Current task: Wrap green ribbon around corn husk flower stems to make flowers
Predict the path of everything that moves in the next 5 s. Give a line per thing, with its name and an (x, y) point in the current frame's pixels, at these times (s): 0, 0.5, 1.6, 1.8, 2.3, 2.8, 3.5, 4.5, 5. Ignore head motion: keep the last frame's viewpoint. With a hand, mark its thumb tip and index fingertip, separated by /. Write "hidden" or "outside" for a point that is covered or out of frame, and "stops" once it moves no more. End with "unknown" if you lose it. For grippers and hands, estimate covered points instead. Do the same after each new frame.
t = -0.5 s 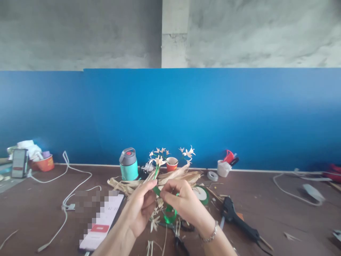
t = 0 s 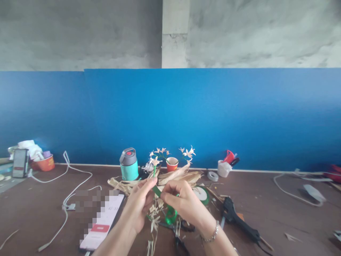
corn husk flower sprig with green stem: (155, 171) (154, 171) (167, 174) (168, 176) (168, 176) (169, 175) (168, 176) (168, 181) (167, 178)
green ribbon: (169, 212) (170, 212) (169, 213) (171, 212) (171, 212) (171, 211) (167, 211) (162, 209) (160, 210)
left hand: (157, 178)/(151, 188) (159, 180)/(156, 187) (167, 187)/(163, 197) (169, 189)/(164, 199) (169, 193)/(162, 197) (166, 188)/(160, 195) (166, 189)/(155, 198) (165, 193)/(153, 200) (163, 190)/(154, 197)
right hand: (164, 196)/(164, 203) (164, 195)/(167, 203) (164, 178)/(167, 185) (163, 184)/(165, 191) (162, 182)/(165, 190) (164, 182)/(168, 188) (162, 183)/(165, 187) (148, 211)/(152, 213) (156, 222)/(151, 226)

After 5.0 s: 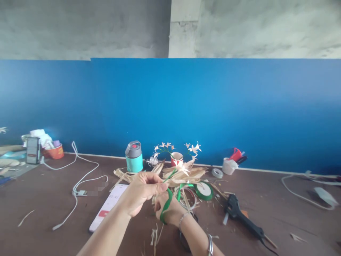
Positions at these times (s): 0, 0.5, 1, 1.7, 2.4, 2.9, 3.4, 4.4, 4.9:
corn husk flower sprig with green stem: (174, 173) (170, 170) (174, 171) (170, 165) (173, 167) (176, 171) (174, 169) (174, 166) (167, 164)
green ribbon: (167, 203) (161, 201) (175, 218) (175, 219) (176, 221) (176, 219) (179, 209) stops
single corn husk flower: hidden hidden (177, 179) (183, 177) (183, 175) (182, 171) (180, 172) (181, 167) (176, 163)
left hand: (171, 184)/(161, 190) (168, 181)/(162, 187) (170, 182)/(167, 187) (166, 178)/(163, 180) (166, 181)/(165, 181) (167, 182)/(166, 185) (174, 183)/(164, 191) (170, 178)/(166, 186) (165, 174)/(162, 182)
right hand: (160, 213)/(155, 216) (168, 193)/(163, 192) (178, 177)/(172, 180) (179, 180)/(179, 176) (182, 182)/(183, 158) (180, 182)/(187, 155) (172, 181)/(171, 182) (168, 182)/(168, 178) (171, 180)/(171, 189)

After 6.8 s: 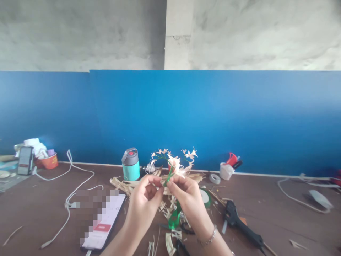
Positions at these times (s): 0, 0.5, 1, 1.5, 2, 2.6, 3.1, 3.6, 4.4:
corn husk flower sprig with green stem: (172, 173) (170, 173) (174, 182) (172, 173) (170, 173) (175, 179) (176, 174) (176, 176) (176, 178)
green ribbon: (174, 218) (173, 216) (177, 218) (179, 218) (176, 215) (178, 220) (179, 222) (179, 221) (181, 218)
left hand: (163, 187)/(162, 185) (163, 186)/(163, 190) (167, 205)/(167, 206) (174, 193)/(171, 190) (167, 187)/(163, 194) (165, 203)/(168, 207) (167, 191)/(163, 194) (161, 189)/(164, 191) (168, 199)/(170, 200)
right hand: (167, 182)/(169, 189) (164, 183)/(167, 188) (169, 198)/(170, 196) (168, 184)/(170, 189) (167, 184)/(167, 189) (169, 194)/(171, 195) (170, 186)/(169, 192) unknown

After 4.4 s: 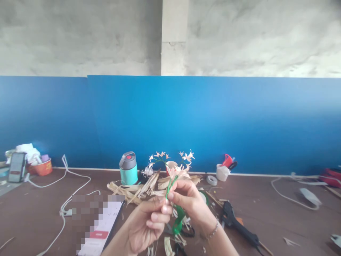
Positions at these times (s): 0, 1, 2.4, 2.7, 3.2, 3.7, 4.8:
left hand: (166, 202)/(168, 202) (158, 194)/(164, 190) (165, 202)/(165, 206) (164, 194)/(163, 192) (156, 192)/(162, 188) (164, 194)/(161, 197) (165, 187)/(159, 201)
right hand: (168, 193)/(170, 196) (165, 184)/(168, 193) (168, 196)/(167, 198) (166, 185)/(168, 193) (163, 186)/(164, 192) (166, 192)/(168, 191) (166, 190)/(164, 197)

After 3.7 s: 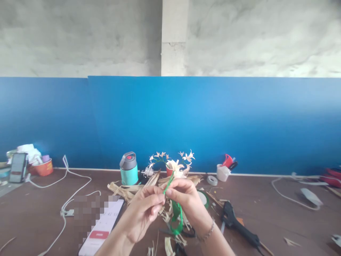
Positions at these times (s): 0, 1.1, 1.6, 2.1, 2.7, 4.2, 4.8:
corn husk flower sprig with green stem: (172, 177) (168, 178) (152, 167) (158, 170) (176, 186) (172, 178) (173, 183)
green ribbon: (177, 218) (174, 218) (160, 189) (168, 211) (171, 217) (170, 220) (173, 222)
left hand: (164, 194)/(161, 197) (165, 188)/(159, 201) (149, 177)/(147, 184) (155, 181)/(147, 191) (171, 200)/(162, 208) (165, 195)/(163, 207) (166, 201)/(162, 209)
right hand: (166, 192)/(168, 191) (166, 190)/(164, 197) (169, 193)/(164, 197) (183, 175)/(181, 179) (168, 195)/(170, 195) (164, 192)/(166, 188) (161, 200)/(167, 196)

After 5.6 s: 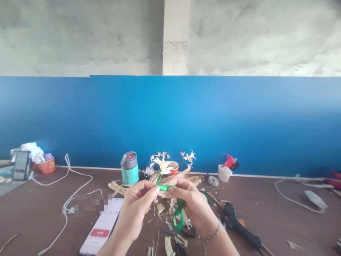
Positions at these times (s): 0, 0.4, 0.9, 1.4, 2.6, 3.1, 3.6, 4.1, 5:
corn husk flower sprig with green stem: (160, 174) (155, 170) (156, 168) (174, 185) (166, 174) (167, 177) (173, 182) (163, 173) (151, 168)
green ribbon: (178, 212) (174, 214) (177, 215) (173, 219) (174, 216) (170, 211) (171, 220) (174, 216) (162, 183)
left hand: (157, 185)/(155, 196) (151, 182)/(150, 191) (151, 178)/(150, 188) (166, 202)/(159, 203) (158, 188)/(159, 201) (162, 191)/(155, 200) (165, 200)/(163, 207) (161, 188)/(162, 202) (157, 182)/(156, 183)
right hand: (168, 188)/(170, 190) (163, 193)/(169, 198) (163, 189)/(167, 195) (168, 196)/(167, 197) (166, 190)/(168, 197) (168, 191)/(164, 182) (161, 191)/(164, 193) (165, 185)/(162, 198) (155, 194)/(152, 197)

